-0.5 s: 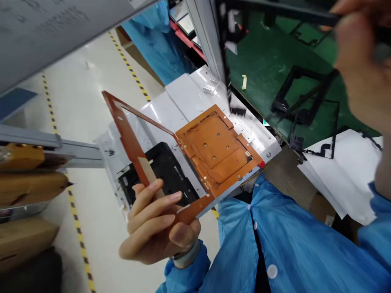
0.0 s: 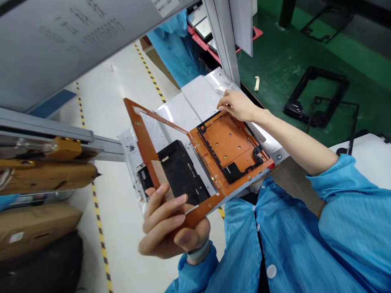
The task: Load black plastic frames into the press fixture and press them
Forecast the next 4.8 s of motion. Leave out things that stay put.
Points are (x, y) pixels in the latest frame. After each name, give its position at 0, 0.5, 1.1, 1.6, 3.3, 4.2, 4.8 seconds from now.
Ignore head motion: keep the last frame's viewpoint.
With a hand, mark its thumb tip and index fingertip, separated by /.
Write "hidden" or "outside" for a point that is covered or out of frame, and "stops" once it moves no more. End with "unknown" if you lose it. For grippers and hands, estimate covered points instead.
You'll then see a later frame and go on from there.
orange hinged fixture lid: (171, 163) (171, 159) (210, 138) (236, 146) stops
black plastic frame: (232, 146) (232, 143) (223, 142) (222, 151) stops
black plastic frame: outside outside outside outside outside (382, 104) (307, 83)
white foam sheet: (370, 159) (370, 159) (370, 159) (385, 179) outside outside (364, 177)
left hand: (173, 233)/(178, 216) (176, 233)/(181, 219) (252, 174)/(251, 171) (282, 177)/(290, 173) (327, 180)/(317, 179) (327, 121)/(314, 133) (292, 95)/(285, 100)
right hand: (218, 109)/(217, 110) (244, 180)/(232, 171) (246, 194)/(238, 179) (339, 199)/(335, 182) outside (352, 119)/(349, 112) outside

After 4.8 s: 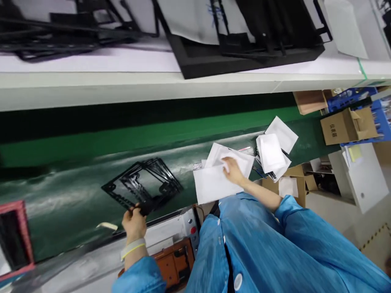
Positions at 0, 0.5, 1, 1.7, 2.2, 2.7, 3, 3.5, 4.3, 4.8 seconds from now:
black plastic frame: (131, 189) (144, 190) stops
white foam sheet: (215, 183) (216, 184) (218, 182) (214, 172) stops
bunch of white foam sheets: (270, 152) (269, 155) (280, 148) (260, 152) (257, 150) (275, 143) (284, 140) stops
bunch of black plastic frames: hidden hidden hidden (237, 163) (244, 159) (225, 158) (242, 156) (247, 162) (239, 158) (232, 161)
left hand: (136, 200)/(138, 206) (138, 214)/(133, 218) (212, 189)/(210, 185) (241, 160)/(238, 162) (246, 150)/(240, 155) (223, 154)/(217, 165) (244, 161)/(234, 168) (242, 192)/(233, 177) (226, 170)/(227, 176) (220, 169)/(220, 175)
right hand: (224, 169)/(221, 162) (273, 155)/(279, 154) (287, 150)/(287, 151) (280, 152)/(275, 154) (275, 146)/(267, 147) unknown

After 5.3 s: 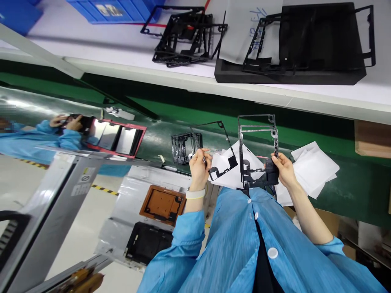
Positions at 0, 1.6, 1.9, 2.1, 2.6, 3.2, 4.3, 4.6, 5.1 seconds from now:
bunch of white foam sheets: (315, 169) (315, 169) (315, 169) (315, 169) (315, 169) (315, 169) (318, 181) (299, 197) (243, 227)
bunch of black plastic frames: (258, 153) (186, 148) stops
thin black plastic frame: (214, 151) (139, 46) (149, 45) (162, 43) (188, 41) stops
left hand: (200, 145)/(206, 151) (70, 10)/(87, 34) unknown
right hand: (271, 156)/(271, 156) (199, 165)/(198, 162) (223, 189)/(222, 186) (235, 197)/(238, 199) (273, 190)/(277, 187) (295, 192)/(299, 193) (317, 195)/(316, 192) (311, 219)/(305, 210) (250, 226)/(250, 219)

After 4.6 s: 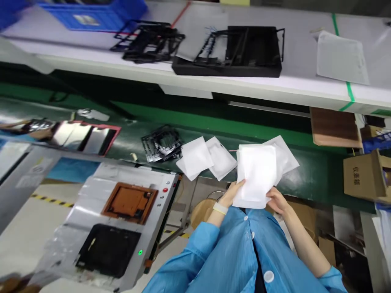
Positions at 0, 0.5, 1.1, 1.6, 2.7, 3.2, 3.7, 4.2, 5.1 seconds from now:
bunch of white foam sheets: (255, 176) (204, 209) outside outside outside outside outside outside outside
left hand: (243, 178)/(247, 184) (192, 218)/(196, 218) outside outside outside outside outside outside outside
right hand: (266, 195)/(263, 189) (211, 208)/(214, 203) outside outside outside outside outside outside outside

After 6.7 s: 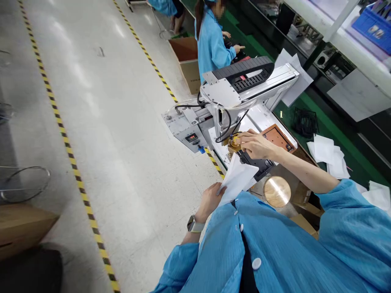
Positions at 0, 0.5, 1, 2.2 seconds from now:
bunch of white foam sheets: (237, 178) (238, 174) (259, 175) (272, 183)
left hand: (224, 187)/(224, 189) (235, 183)/(231, 188) (254, 162)/(245, 161) (234, 144)/(233, 139)
right hand: (242, 146)/(240, 149) (265, 163)/(250, 169) (266, 178)/(262, 175) (278, 186)/(278, 185)

